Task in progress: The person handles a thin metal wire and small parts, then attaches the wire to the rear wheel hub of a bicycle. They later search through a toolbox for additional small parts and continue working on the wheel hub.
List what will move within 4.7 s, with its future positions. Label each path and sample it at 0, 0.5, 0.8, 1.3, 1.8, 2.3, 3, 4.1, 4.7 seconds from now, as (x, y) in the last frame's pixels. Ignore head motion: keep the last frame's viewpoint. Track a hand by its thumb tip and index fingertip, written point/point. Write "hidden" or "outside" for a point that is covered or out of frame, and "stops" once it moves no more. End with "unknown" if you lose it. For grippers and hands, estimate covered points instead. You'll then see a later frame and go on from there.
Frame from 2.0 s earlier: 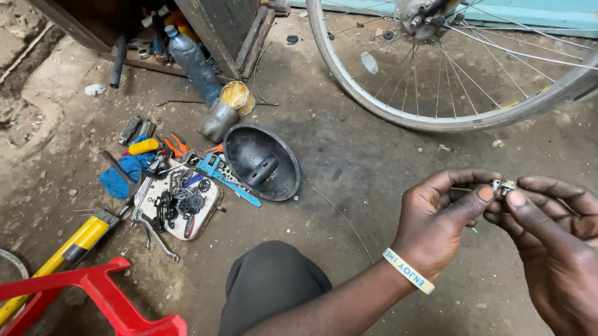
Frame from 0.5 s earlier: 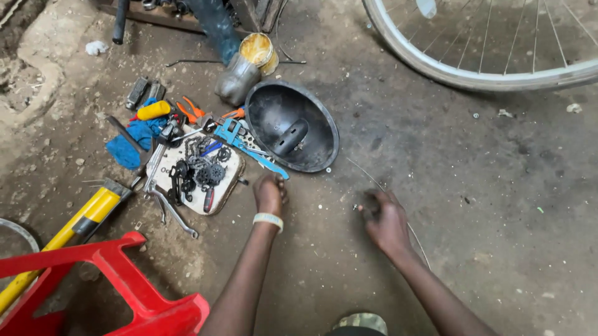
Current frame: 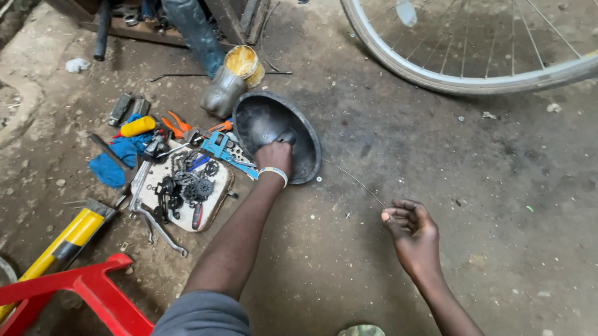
small dark metal nut: hidden hidden hidden (378, 220) (417, 225) (407, 229) (405, 227) (399, 228) (405, 233)
small metal bolt: hidden hidden hidden (347, 227) (364, 225) (385, 222) (395, 226) (397, 231) (400, 234)
left hand: (282, 156)/(285, 158) (284, 168)/(276, 156) (329, 200)/(326, 197) (351, 220)/(366, 214) (363, 208)/(370, 209) (386, 223)/(384, 216) (390, 231)/(392, 217) (394, 228)/(397, 224) (401, 238)/(402, 236)
right hand: (385, 217)/(395, 202) (397, 220)/(405, 207) (363, 225)/(369, 207) (379, 226)/(380, 211) (419, 228)/(417, 217) (405, 233)/(409, 221) (402, 232)/(405, 219) (396, 231)/(398, 220) (404, 229)/(394, 233)

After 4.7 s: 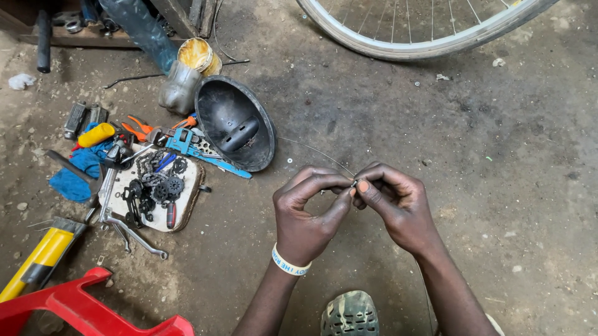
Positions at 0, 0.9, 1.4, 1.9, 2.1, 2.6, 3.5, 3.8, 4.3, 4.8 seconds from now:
small silver cable clamp bolt: (320, 194) (320, 194) (320, 194) (320, 194) (321, 191) hidden hidden hidden (243, 222) (246, 246)
small metal bolt: (353, 185) (321, 190) hidden hidden hidden hidden hidden hidden hidden hidden
left hand: (352, 187)/(351, 183) (320, 193)/(315, 188) (239, 184)/(239, 182) (314, 199)/(310, 191) (323, 195)/(321, 191) (273, 204)/(273, 201) (250, 161)/(251, 159) (266, 202)/(270, 196) (253, 219)/(251, 197) (244, 241)/(244, 218)
right hand: (359, 182)/(351, 188) (340, 197)/(334, 195) (386, 181)/(380, 176) (370, 203)/(362, 202) (369, 201)/(363, 199) (269, 176)/(266, 179) (331, 197)/(325, 193) (314, 192)/(308, 190) (247, 222)/(235, 217) (254, 248)/(254, 246)

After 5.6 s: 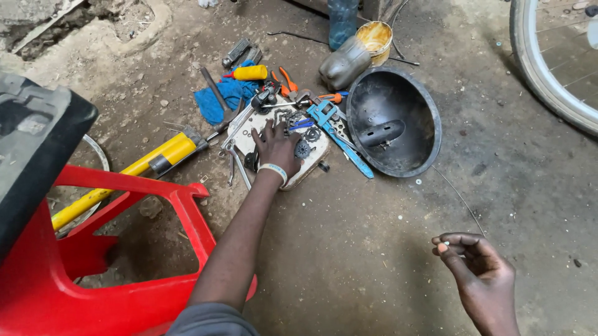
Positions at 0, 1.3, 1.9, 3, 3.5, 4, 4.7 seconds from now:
small silver cable clamp bolt: (446, 244) (448, 232) (464, 236) hidden hidden hidden hidden
left hand: (301, 163)/(298, 140) (396, 204)/(391, 186) (454, 230)/(449, 225) unknown
right hand: (440, 249)/(443, 244) (443, 236)/(449, 233) (469, 238)/(472, 236) unknown

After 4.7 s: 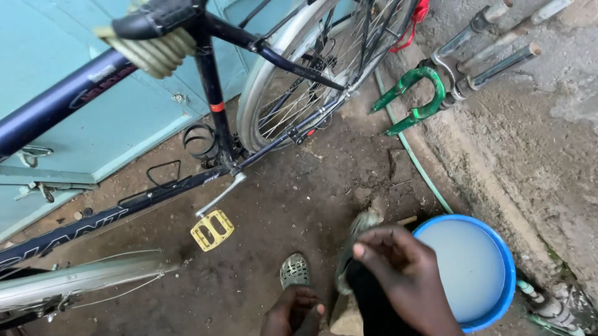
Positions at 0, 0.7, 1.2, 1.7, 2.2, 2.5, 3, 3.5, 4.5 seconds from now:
left hand: (323, 302)/(318, 298) (343, 161)/(338, 150) (341, 136)/(337, 127) (330, 141)/(324, 128) (340, 134)/(341, 124) (340, 131)/(339, 121) (346, 126)/(343, 114) (348, 126)/(341, 103) (350, 124)/(341, 103)
right hand: (356, 251)/(360, 247) (347, 120)/(341, 117) (357, 135)/(351, 128) (362, 121)/(360, 117) (343, 101)/(344, 96) (340, 101)/(340, 94) (335, 99)/(335, 93) (337, 100)/(339, 91) (340, 106)/(343, 106)

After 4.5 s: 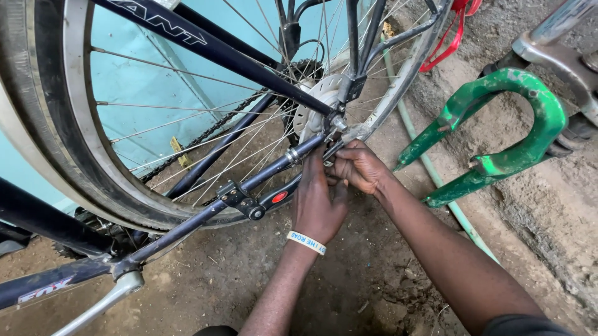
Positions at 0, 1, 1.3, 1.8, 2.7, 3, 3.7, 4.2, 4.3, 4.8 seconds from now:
right hand: (335, 157)/(340, 157) (345, 145)/(349, 139) (338, 155)/(344, 152) (335, 151)/(336, 151) (331, 154)/(340, 157) (331, 148)/(342, 155) (337, 148)/(338, 143) (331, 148)/(334, 148) stops

